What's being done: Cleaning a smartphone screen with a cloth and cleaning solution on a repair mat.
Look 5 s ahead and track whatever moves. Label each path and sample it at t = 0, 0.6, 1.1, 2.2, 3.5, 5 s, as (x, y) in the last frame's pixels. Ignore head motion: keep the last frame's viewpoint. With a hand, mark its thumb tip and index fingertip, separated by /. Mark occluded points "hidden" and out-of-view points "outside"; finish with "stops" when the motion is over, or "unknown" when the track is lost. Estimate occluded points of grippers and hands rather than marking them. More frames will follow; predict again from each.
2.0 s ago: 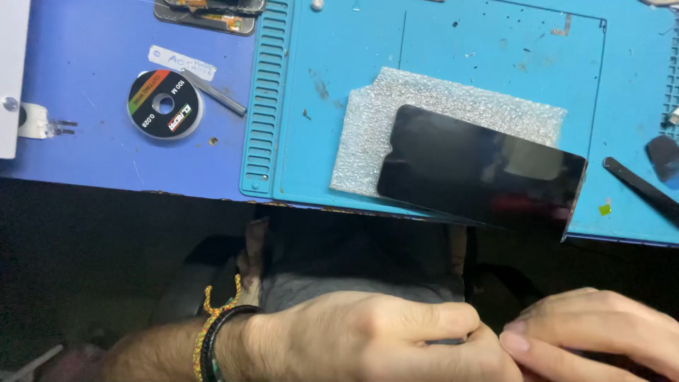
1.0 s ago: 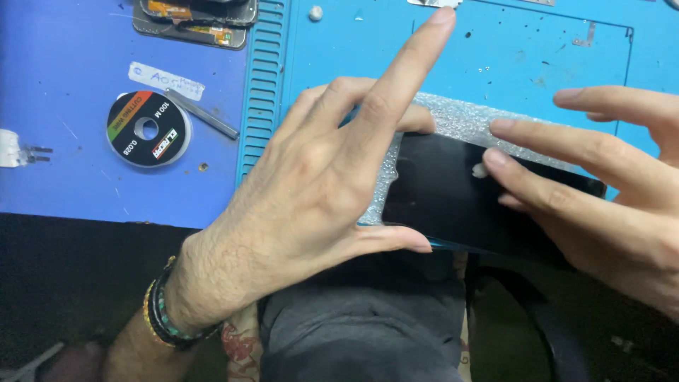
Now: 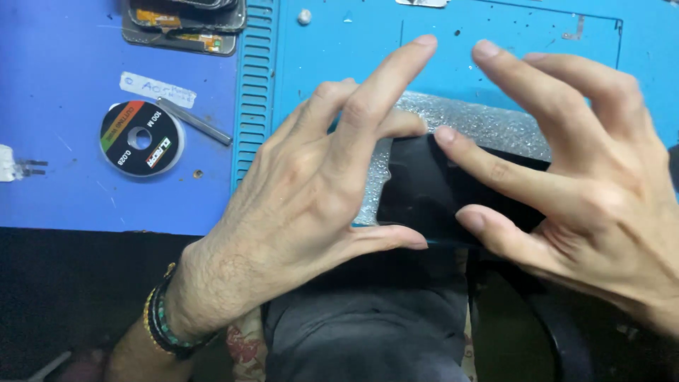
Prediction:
black smartphone screen: (477, 193) (504, 197) (518, 204) (542, 214) (520, 197) (462, 198)
small whitish lump of adhesive: (432, 129) (676, 107) stops
left hand: (424, 257)/(411, 62) (448, 262)/(416, 51) (437, 252)/(436, 64) (455, 240)/(483, 134) (448, 205)/(467, 126) (219, 344)/(224, 350)
right hand: (462, 210)/(439, 135) (621, 205)/(622, 142) (610, 222)/(595, 190) outside outside unknown

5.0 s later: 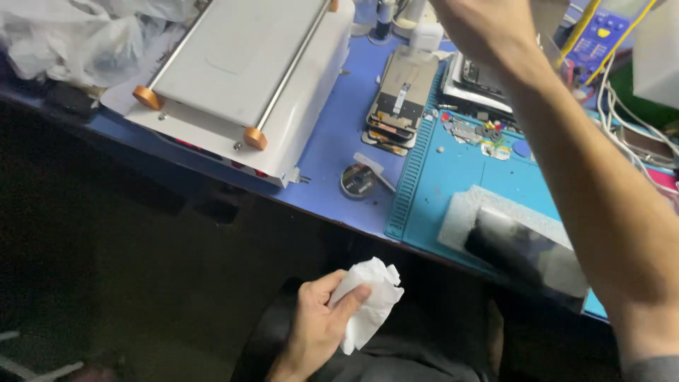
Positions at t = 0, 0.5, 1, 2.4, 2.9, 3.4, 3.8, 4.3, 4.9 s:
white cleaning cloth: (368, 300) (311, 282) (288, 286) (333, 271) (354, 273) (384, 270) (494, 348) outside (618, 284)
clear spray bottle: (364, 15) (384, 153) (410, 327) hidden hidden hidden hidden hidden hidden
left hand: (366, 287)/(358, 300) (297, 269)/(301, 270) (264, 282)/(288, 283) (322, 258)/(324, 259) (343, 259)/(344, 258) (367, 268)/(364, 260) (490, 328)/(477, 285) (529, 367)/(532, 377) (499, 265)/(526, 184)

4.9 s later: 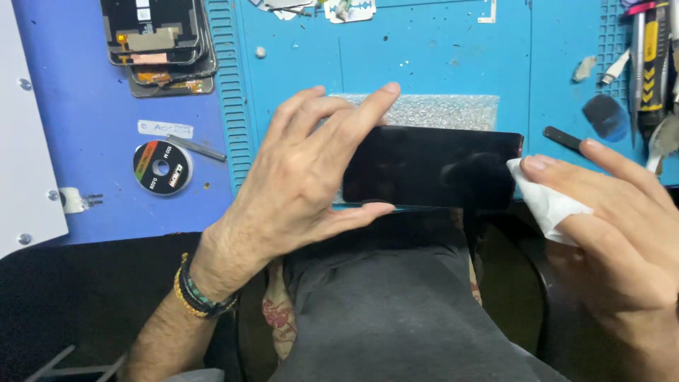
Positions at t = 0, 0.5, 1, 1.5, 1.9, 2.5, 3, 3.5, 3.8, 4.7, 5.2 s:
black smartphone screen: (433, 168) (427, 158) (426, 155) (424, 158) (419, 159) (430, 153) (427, 154) (431, 151) (435, 163) stops
white cleaning cloth: (547, 204) (544, 189) (454, 155) (432, 166) (436, 167) (374, 160) (382, 180) (400, 167) (396, 143) (428, 144) (461, 164)
left hand: (399, 207)/(387, 94) (398, 204)/(346, 77) (381, 204)/(328, 80) (382, 221)/(319, 83) (376, 216)/(314, 86) (375, 209)/(316, 88) (381, 206)/(306, 77) (375, 217)/(313, 79) (382, 254)/(321, 88) (375, 262)/(324, 88) (388, 257)/(311, 87)
right hand: (543, 225)/(561, 224) (526, 182)/(553, 209) (458, 190)/(457, 184) (460, 198)/(437, 180) (465, 204)/(432, 176) (432, 212)/(384, 175) (423, 220)/(395, 180) (390, 223)/(381, 178) (360, 230)/(374, 161) (385, 216)/(401, 159) (413, 227)/(429, 174)

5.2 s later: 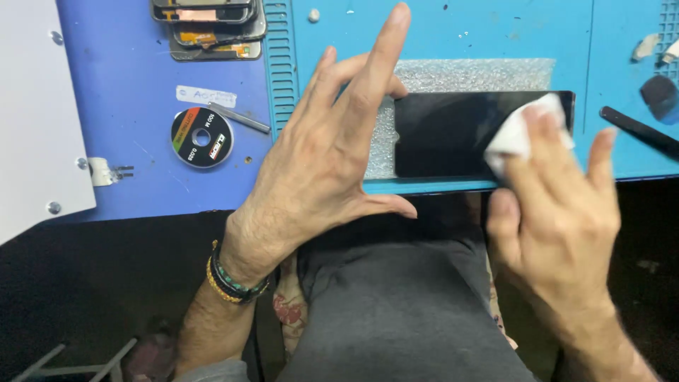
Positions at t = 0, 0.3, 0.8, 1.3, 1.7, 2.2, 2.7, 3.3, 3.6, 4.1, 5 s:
black smartphone screen: (483, 134) (490, 134) (473, 136) (484, 132) (477, 124) (486, 125) (494, 118) (487, 122) (502, 127) (502, 122) (509, 128)
white cleaning cloth: (524, 134) (545, 114) (500, 123) (461, 98) (461, 104) (461, 103) (424, 98) (507, 114) (553, 120) (541, 123) (498, 156)
left hand: (437, 235)/(392, 33) (438, 227)/(395, 35) (436, 194)/(377, 41) (430, 189)/(378, 32) (430, 192)/(378, 31) (425, 194)/(377, 29) (426, 182)/(381, 35) (426, 186)/(381, 32) (433, 185)/(383, 19) stops
right hand: (472, 199)/(480, 148) (469, 176)/(478, 132) (445, 183)/(451, 134) (405, 171)/(421, 126) (411, 167)/(425, 119) (409, 170)/(422, 129) (402, 167)/(413, 136) (459, 169)/(480, 123) (477, 176)/(504, 133) (483, 178)/(502, 129) (474, 210)/(489, 154)

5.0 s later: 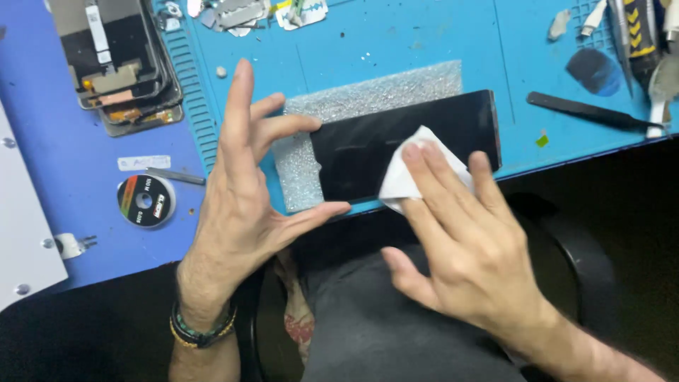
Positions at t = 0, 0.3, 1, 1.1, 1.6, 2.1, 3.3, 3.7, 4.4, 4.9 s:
white cleaning cloth: (418, 169) (455, 141) (477, 134) (454, 115) (446, 143) (446, 180) (347, 140) (412, 122) (334, 138) (404, 113)
left hand: (356, 207)/(244, 81) (355, 207)/(244, 78) (358, 202)/(250, 87) (358, 204)/(247, 84) (357, 201)/(246, 80) (356, 201)/(239, 80) (356, 206)/(249, 93) (363, 201)/(250, 89) (352, 200)/(256, 85) (362, 208)/(250, 90)
right hand: (399, 227)/(415, 165) (412, 198)/(433, 149) (427, 196)/(452, 136) (410, 204)/(435, 145) (414, 217)/(436, 155) (423, 238)/(436, 175) (351, 223)/(367, 173) (373, 194)/(388, 140) (331, 194)/(339, 144) (358, 186)/(375, 134)

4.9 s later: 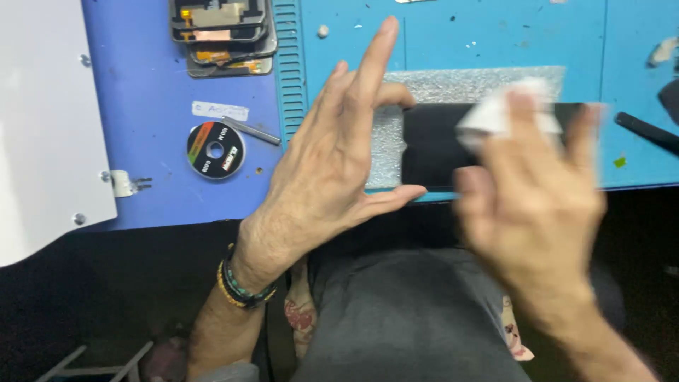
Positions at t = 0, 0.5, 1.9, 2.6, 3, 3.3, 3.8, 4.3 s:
black smartphone screen: (490, 145) (482, 152) (494, 156) (496, 149) (501, 148) (506, 152) stops
white cleaning cloth: (504, 115) (538, 143) (533, 152) (425, 177) (518, 187) (595, 253) (532, 281) (524, 250)
left hand: (435, 202)/(379, 58) (422, 195)/(384, 65) (407, 234)/(403, 75) (408, 227)/(397, 82) (428, 247)/(403, 74) (445, 227)/(428, 109) (554, 320)/(507, 300) (485, 244)/(509, 226)
right hand: (442, 179)/(458, 131) (490, 201)/(489, 149) (465, 209)/(478, 166) (419, 236)/(430, 187) (483, 224)/(491, 216) (614, 258)/(583, 250) (565, 301)/(531, 277) (562, 301)/(542, 279)

